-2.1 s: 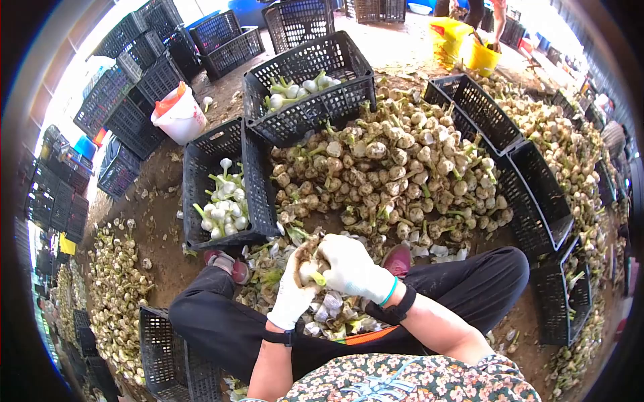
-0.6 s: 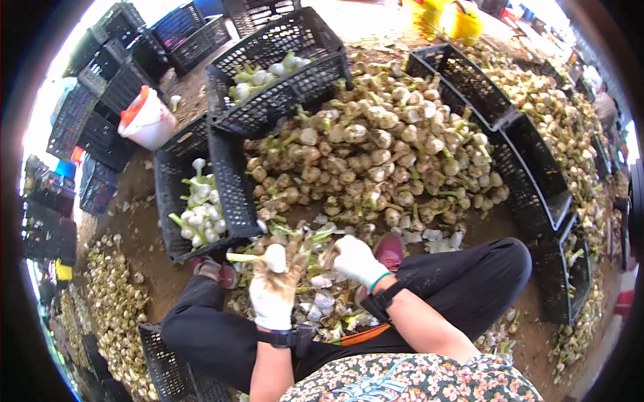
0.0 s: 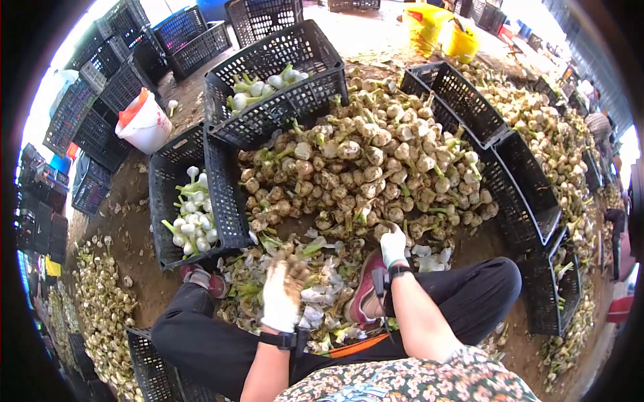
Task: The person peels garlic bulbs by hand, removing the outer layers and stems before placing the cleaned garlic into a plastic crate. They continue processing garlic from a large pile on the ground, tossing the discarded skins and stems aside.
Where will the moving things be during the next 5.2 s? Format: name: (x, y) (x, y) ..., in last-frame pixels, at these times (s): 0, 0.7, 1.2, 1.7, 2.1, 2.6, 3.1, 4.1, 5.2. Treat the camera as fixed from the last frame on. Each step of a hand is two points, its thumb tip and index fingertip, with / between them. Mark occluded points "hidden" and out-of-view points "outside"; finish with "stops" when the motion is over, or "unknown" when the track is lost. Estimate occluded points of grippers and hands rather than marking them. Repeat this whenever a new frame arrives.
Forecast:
garlic bulb: (383, 231) (292, 278) (290, 279) (276, 283) (267, 295) (275, 298) (268, 289) (267, 288) hidden
left hand: (277, 261)/(286, 253) (303, 288)/(282, 262) (291, 293)/(279, 264) (290, 286)/(270, 264) (279, 307)/(256, 270) (292, 308)/(272, 271) (271, 292)/(261, 276) (249, 291)/(255, 274) (292, 277)/(273, 254)
right hand: (383, 234)/(381, 220) (296, 269)/(294, 260) (311, 274)/(302, 260) (303, 285)/(294, 277) (306, 280)/(298, 257) (294, 295)/(287, 284) (307, 272)/(301, 256) (309, 269)/(306, 263) (302, 257)/(292, 249)

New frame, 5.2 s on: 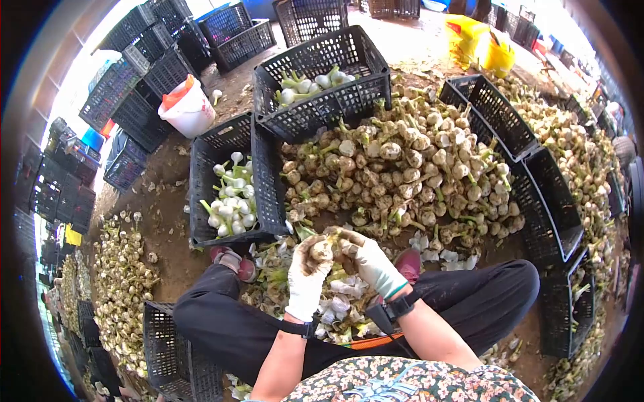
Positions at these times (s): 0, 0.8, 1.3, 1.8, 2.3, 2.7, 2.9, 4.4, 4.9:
garlic bulb: (320, 250) (323, 263) (320, 272) (316, 280) (311, 271) (293, 259) (230, 206) hidden hidden
left hand: (332, 259)/(316, 236) (320, 268)/(315, 249) (324, 278)/(315, 256) (326, 284)/(311, 256) (305, 274)/(301, 263) (266, 255)/(279, 245) (223, 242)/(242, 223) (304, 265)/(280, 246) (306, 276)/(282, 258)
right hand: (342, 241)/(333, 235) (352, 260)/(336, 246) (354, 247)/(351, 242) (335, 274)/(331, 264) (332, 263)/(333, 252) (341, 286)/(351, 284) (363, 255)/(365, 247) (287, 250)/(290, 245) (301, 265)/(295, 252)

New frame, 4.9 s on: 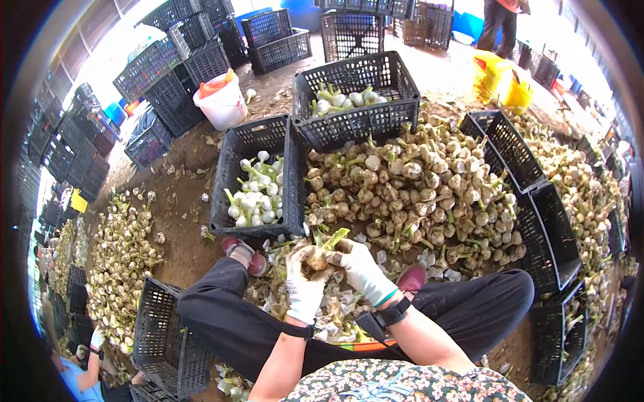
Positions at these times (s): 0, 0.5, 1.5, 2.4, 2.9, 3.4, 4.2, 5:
garlic bulb: (317, 259) (315, 259) (316, 279) (303, 267) (312, 273) (307, 267) (311, 268) (235, 181)
left hand: (326, 270)/(308, 248) (318, 264)/(307, 248) (324, 292)/(318, 256) (300, 268)/(294, 257) (320, 272)/(309, 262) (293, 266)/(295, 256) (312, 269)/(304, 258) (228, 228)/(244, 213)
right hand: (326, 256)/(322, 245) (340, 263)/(329, 251) (330, 276)/(327, 265) (338, 261)/(338, 249) (331, 271)/(330, 263) (347, 258)/(349, 251) (328, 272)/(329, 261) (351, 254)/(353, 252)

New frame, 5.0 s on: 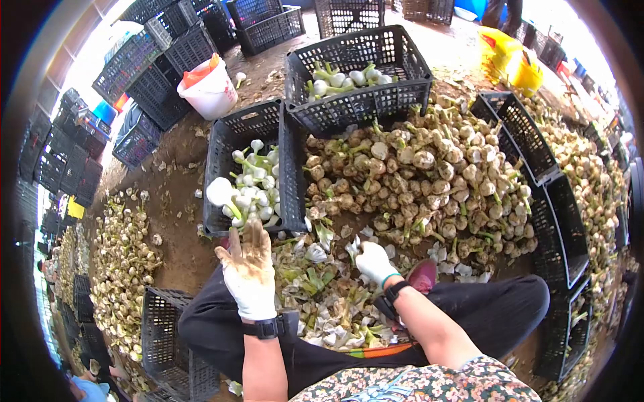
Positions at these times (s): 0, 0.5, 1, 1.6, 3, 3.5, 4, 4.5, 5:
garlic bulb: hidden hidden (313, 264) (321, 286) (320, 304) (306, 293) (275, 249) (303, 85) hidden
garlic bulb: hidden hidden hidden hidden hidden hidden hidden (317, 207) (313, 254)
left hand: (218, 248)/(235, 229) (314, 251)/(292, 234) (328, 277)/(297, 251) (324, 297)/(307, 267) (336, 316)/(317, 276) (288, 296)/(298, 276) (255, 246)/(265, 239) (297, 203)/(279, 185) (331, 266)/(304, 238)
right hand: (359, 255)/(360, 251) (337, 206)/(337, 202) (316, 256)/(317, 249) (351, 283)/(335, 271) (340, 295)/(335, 287) (350, 267)/(352, 262) (352, 244)/(354, 239) (333, 197)/(330, 194) (326, 243)/(323, 235)

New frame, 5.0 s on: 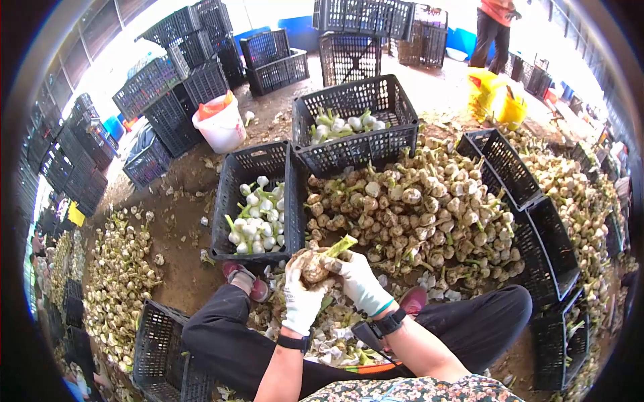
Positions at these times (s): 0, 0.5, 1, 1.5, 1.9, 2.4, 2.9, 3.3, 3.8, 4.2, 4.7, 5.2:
garlic bulb: (315, 268) (321, 289) (320, 292) (317, 308) (322, 307) (313, 289) (297, 299) (305, 291) (357, 137) hidden hidden hidden
garlic bulb: hidden hidden hidden hidden hidden hidden hidden hidden hidden (336, 236) (327, 288) (318, 295)
left hand: (330, 280)/(308, 254) (333, 303)/(312, 276) (319, 297)/(309, 278) (322, 324)/(310, 282) (339, 322)/(319, 283) (319, 298)/(303, 281) (271, 292)/(285, 278) (281, 285)/(299, 277) (292, 276)/(289, 272) (318, 273)/(300, 259) (337, 302)/(320, 276) (319, 298)/(313, 279)
right hand: (327, 259)/(324, 253) (353, 294)/(339, 275) (345, 299)/(337, 292) (393, 254)/(392, 249) (351, 308)/(339, 297) (338, 302)/(335, 298) (358, 294)/(358, 292) (316, 294)/(310, 280) (345, 190)/(348, 183) (346, 221)/(342, 221) (333, 283)/(328, 274) (344, 296)/(334, 284)

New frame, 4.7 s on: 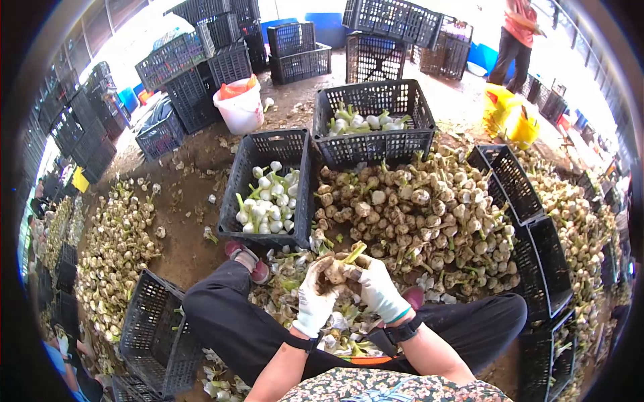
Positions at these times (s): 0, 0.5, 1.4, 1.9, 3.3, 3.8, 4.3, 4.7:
garlic bulb: (336, 270) (327, 276) (326, 282) (322, 277) (310, 274) (304, 273) (314, 270) (265, 178)
left hand: (344, 286)/(330, 258) (327, 279)/(323, 260) (337, 297)/(325, 262) (331, 291)/(318, 261) (309, 278)/(305, 268) (285, 272)/(296, 261) (299, 266)/(307, 260) (249, 220)/(268, 202)
right hand: (343, 265)/(339, 257) (351, 280)/(343, 267) (349, 282)/(342, 270) (342, 278)/(341, 269) (331, 278)/(330, 275) (348, 287)/(352, 280) (327, 266)/(326, 266) (360, 214)/(353, 203)

